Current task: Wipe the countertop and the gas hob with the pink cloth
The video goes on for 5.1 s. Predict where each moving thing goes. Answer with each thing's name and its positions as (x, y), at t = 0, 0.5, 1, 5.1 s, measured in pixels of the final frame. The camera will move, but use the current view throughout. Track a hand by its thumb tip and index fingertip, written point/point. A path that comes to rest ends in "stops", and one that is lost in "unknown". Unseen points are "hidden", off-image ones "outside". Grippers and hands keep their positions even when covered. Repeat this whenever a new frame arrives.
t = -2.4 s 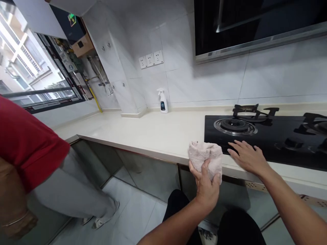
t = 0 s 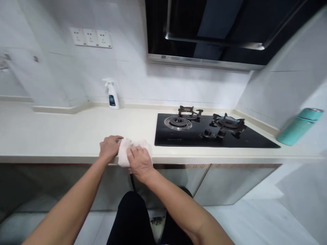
pink cloth: (132, 151) (185, 152) (255, 152) hidden
right hand: (127, 165)/(126, 149) (187, 163)/(186, 153) (253, 164)/(258, 150) unknown

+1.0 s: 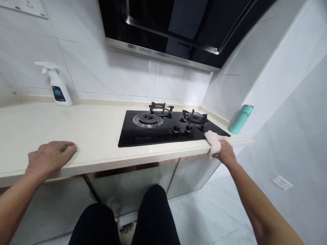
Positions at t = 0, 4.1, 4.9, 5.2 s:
pink cloth: (214, 143) hidden (163, 128) (161, 133)

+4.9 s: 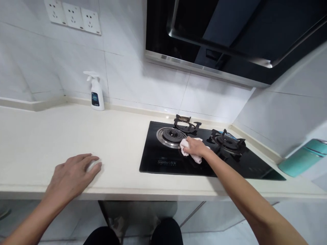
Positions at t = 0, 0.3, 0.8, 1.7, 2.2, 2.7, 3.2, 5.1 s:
pink cloth: (190, 148) (188, 156) (237, 178) (210, 149) (221, 156) (218, 156) (235, 181) (177, 166)
right hand: (184, 149)/(186, 143) (184, 164)/(186, 147) (236, 169)/(231, 160) (212, 148)/(210, 147) (224, 165)/(220, 163) (207, 161)/(214, 153) (242, 190)/(232, 183) (174, 168)/(174, 165)

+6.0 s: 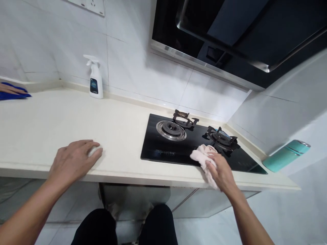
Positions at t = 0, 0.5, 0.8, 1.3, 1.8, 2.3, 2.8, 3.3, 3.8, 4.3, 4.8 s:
pink cloth: (205, 161) (225, 164) (195, 162) (177, 147) (135, 157) (192, 166) (282, 210) (251, 179) (190, 170) (106, 173) (165, 160)
right hand: (208, 162)/(206, 158) (222, 163)/(223, 161) (193, 159)/(193, 156) (166, 146)/(171, 137) (125, 166)/(122, 156) (196, 171)/(195, 166) (283, 194)/(284, 199) (251, 173)/(251, 172) (183, 179)/(188, 171) (91, 185)/(97, 173) (197, 153)/(194, 151)

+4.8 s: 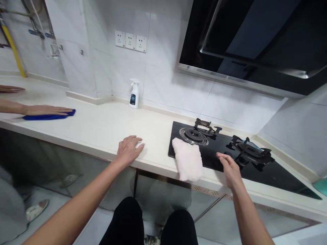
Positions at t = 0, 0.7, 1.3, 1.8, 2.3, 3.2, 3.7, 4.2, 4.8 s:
pink cloth: (188, 160) (196, 163) (97, 143) (116, 153) (200, 172) (119, 151) (102, 147) (139, 124) (165, 125)
left hand: (143, 145)/(143, 142) (207, 170)/(205, 164) (103, 138)/(98, 135) (125, 156)/(118, 150) (212, 192)/(213, 179) (116, 164)/(120, 146) (112, 143)/(115, 138) (145, 121)/(145, 119) (172, 123)/(172, 123)
right hand: (220, 156)/(217, 155) (220, 166)/(216, 164) (218, 165)/(214, 163) (216, 164)/(213, 163) (219, 164)/(215, 163) (220, 167)/(217, 165) (176, 166)/(175, 158) (169, 162)/(167, 154) (171, 160)/(167, 153)

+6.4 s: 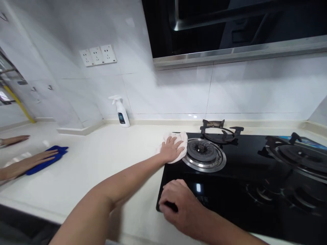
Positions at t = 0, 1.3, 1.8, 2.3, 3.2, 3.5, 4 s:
pink cloth: (175, 147) (189, 142) (183, 143) (190, 163) (192, 138) (204, 139) hidden
left hand: (183, 147)/(182, 141) (124, 185)/(130, 177) (126, 184)/(131, 176) (126, 183)/(132, 175) (127, 183)/(132, 174) stops
right hand: (163, 208)/(161, 207) (194, 142)/(192, 134) (177, 144)/(181, 141) (191, 169)/(193, 162) (191, 137)/(188, 136) (204, 137)/(203, 136) unknown

